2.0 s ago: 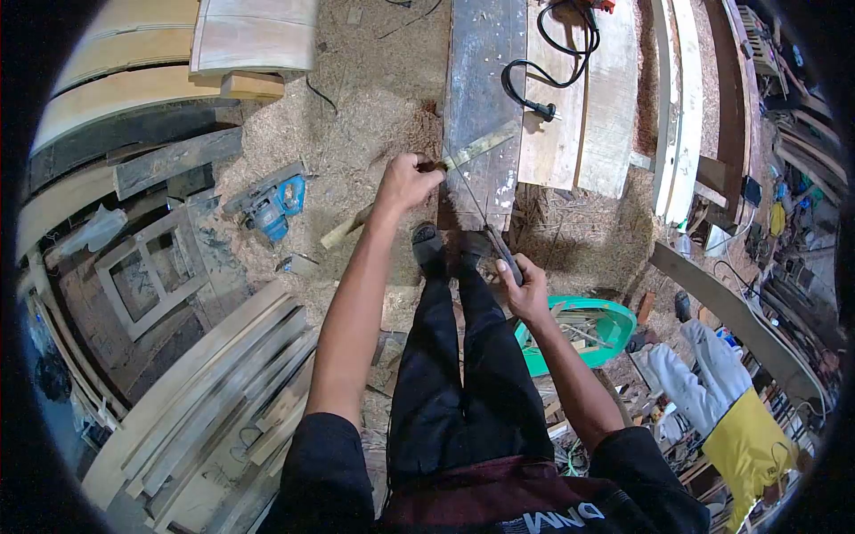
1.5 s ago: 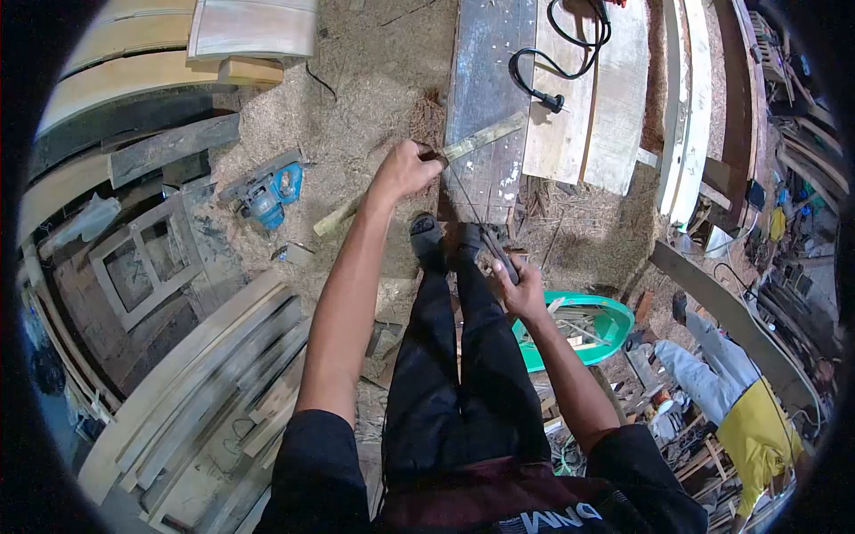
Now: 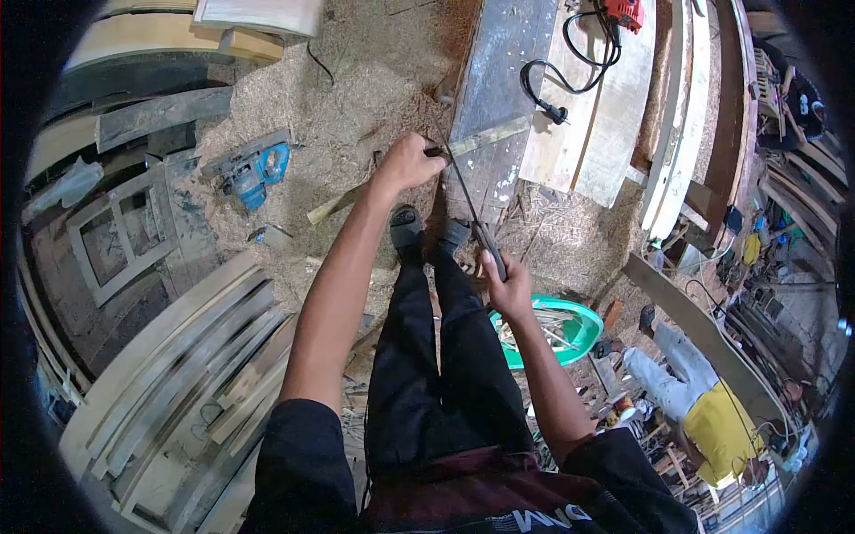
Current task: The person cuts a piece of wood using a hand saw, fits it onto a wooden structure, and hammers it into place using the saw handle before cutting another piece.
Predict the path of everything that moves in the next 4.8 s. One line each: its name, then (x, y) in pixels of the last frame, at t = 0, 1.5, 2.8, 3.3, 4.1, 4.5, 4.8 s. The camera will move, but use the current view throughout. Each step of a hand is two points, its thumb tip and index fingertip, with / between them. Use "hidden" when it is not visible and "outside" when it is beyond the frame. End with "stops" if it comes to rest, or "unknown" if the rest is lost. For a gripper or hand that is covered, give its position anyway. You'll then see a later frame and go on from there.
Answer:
hand saw: (474, 216) (507, 198) hidden hidden (693, 311) (614, 237) (597, 222)
long thin wooden strip: (438, 154) (438, 192) hidden hidden (653, 226) (591, 154) (588, 147)
left hand: (442, 163)/(436, 159) (474, 152)/(464, 165) unknown
right hand: (483, 252)/(489, 266) (575, 279)/(555, 312) unknown

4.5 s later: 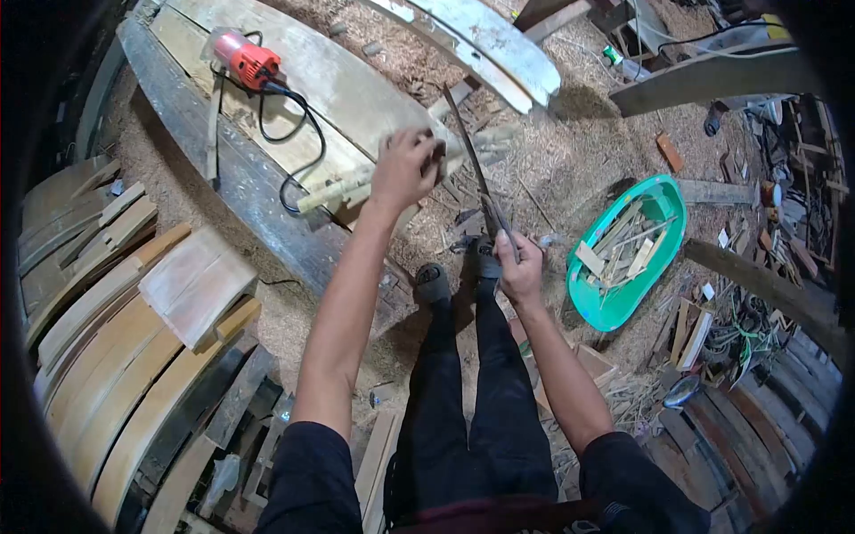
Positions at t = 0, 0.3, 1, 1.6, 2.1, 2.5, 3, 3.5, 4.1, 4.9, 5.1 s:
hand saw: (482, 184) (462, 191) (464, 181) (467, 202) (459, 190) (463, 202) (456, 186) (464, 203) (454, 184) (468, 208) (458, 187)
left hand: (432, 158)/(436, 139) (419, 127)/(409, 126) (425, 132)/(414, 133) (397, 132)/(375, 119) stops
right hand: (501, 236)/(499, 253) (478, 238)/(478, 257) (483, 222)/(483, 244) (491, 247)/(494, 267) (480, 237)/(487, 259) (482, 248)/(490, 270) (479, 234)/(487, 256) (484, 252)/(490, 271) (475, 231)/(482, 252) (485, 253)/(487, 268) (478, 235)/(484, 256)

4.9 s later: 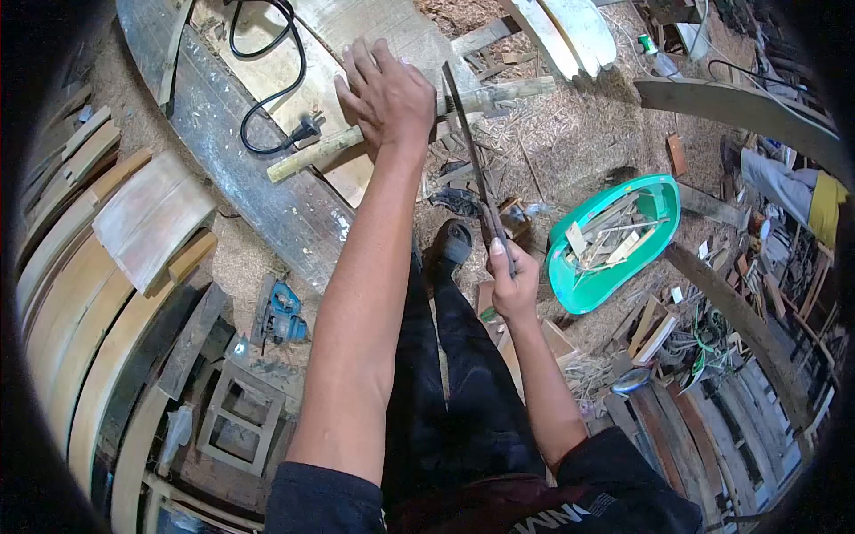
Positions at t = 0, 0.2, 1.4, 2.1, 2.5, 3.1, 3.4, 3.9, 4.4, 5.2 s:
hand saw: (478, 174) (471, 146) (531, 158) (497, 129) (495, 143) (491, 107) (495, 114) (495, 112) (500, 160) (499, 140)
long thin wooden strip: (354, 136) (354, 136) (376, 115) (382, 101) stops
left hand: (404, 60)/(377, 38) (406, 59)/(379, 40) (453, 59)/(450, 48) (429, 25)/(404, 4) stops
right hand: (491, 233)/(487, 249) (486, 211)/(486, 235) (508, 243)/(512, 242) (503, 202)/(509, 219) (502, 216)/(504, 229) (497, 178)/(499, 189) (502, 187)/(505, 199) (505, 194)/(507, 203) (506, 236)/(510, 249) (510, 219)/(512, 229)

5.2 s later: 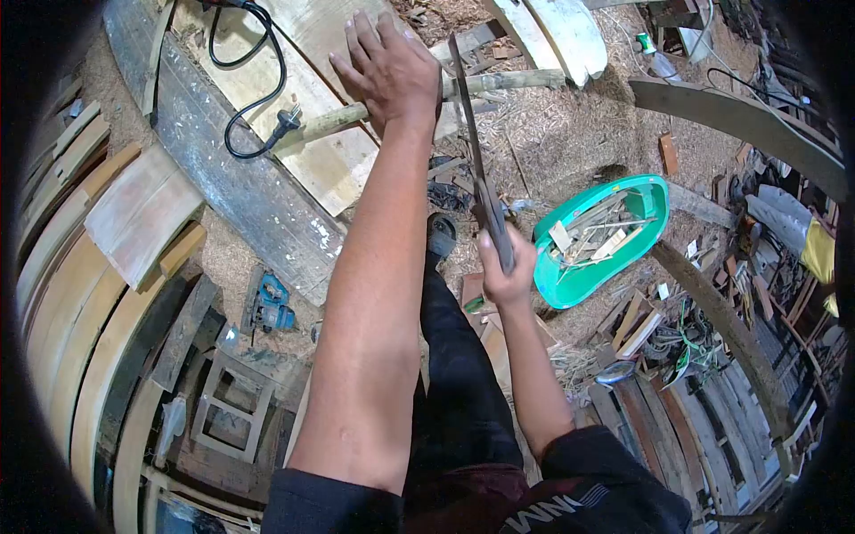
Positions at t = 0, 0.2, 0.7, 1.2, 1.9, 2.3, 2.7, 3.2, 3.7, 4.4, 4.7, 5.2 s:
hand saw: (476, 154) (477, 158) (478, 155) (471, 127) (471, 119) (472, 121) (471, 123) (479, 165) (478, 149) (486, 163) (482, 154) (448, 157)
right hand: (483, 234)/(485, 242) (482, 238)/(483, 246) (484, 238)/(485, 245) (477, 210)/(480, 223) (480, 204)/(481, 212) (480, 200)/(481, 209) (480, 196)/(481, 208) (484, 246)/(487, 255) (484, 229)/(487, 239) (494, 251)/(495, 259) (490, 236)/(493, 247) (457, 251)/(467, 265)

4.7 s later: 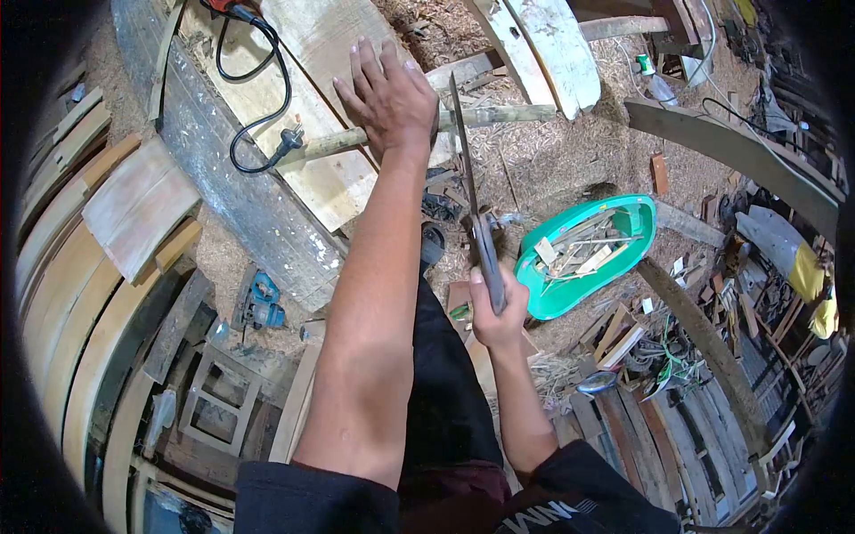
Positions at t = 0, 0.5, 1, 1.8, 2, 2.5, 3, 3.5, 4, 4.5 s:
hand saw: (470, 187) (439, 189) (468, 177) (464, 162) (470, 186) (460, 150) (468, 196) (465, 164) (461, 145) (468, 194)
right hand: (473, 263)/(475, 272) (442, 275)/(451, 287) (469, 243)/(472, 256) (464, 226)/(471, 244) (473, 257)/(475, 274) (463, 226)/(467, 240) (466, 262)/(472, 274) (466, 234)/(470, 247) (466, 223)/(469, 234) (469, 265)/(472, 273)

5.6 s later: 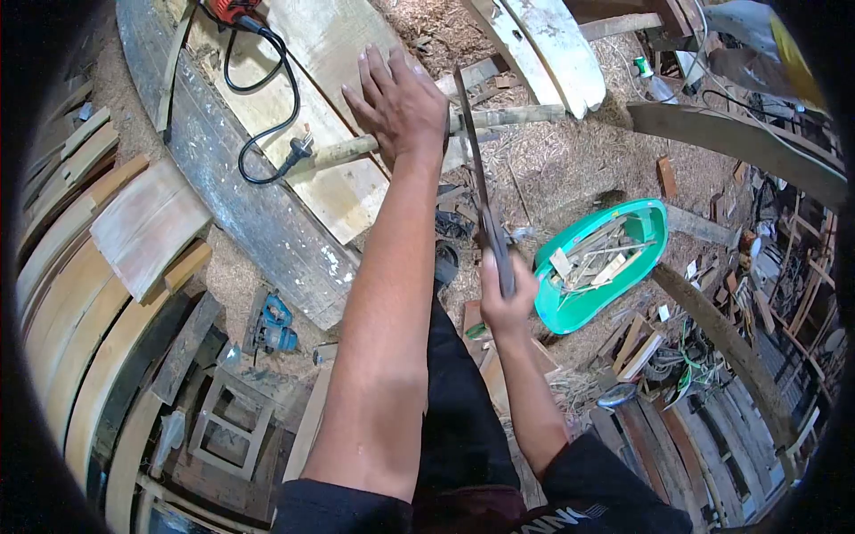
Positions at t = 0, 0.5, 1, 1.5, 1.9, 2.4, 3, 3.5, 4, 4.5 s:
hand saw: (480, 180) (486, 195) (472, 142) (480, 176) (481, 188) (484, 206) (475, 151) (484, 206) (486, 197) (474, 150)
right hand: (484, 257)/(488, 267) (491, 270)/(494, 281) (478, 217)/(481, 231) (484, 256)/(486, 263) (485, 271)/(487, 272) (489, 281)/(489, 295) (483, 224)/(487, 244) (488, 274)/(491, 289) (490, 275)/(490, 286) (480, 231)/(482, 235)

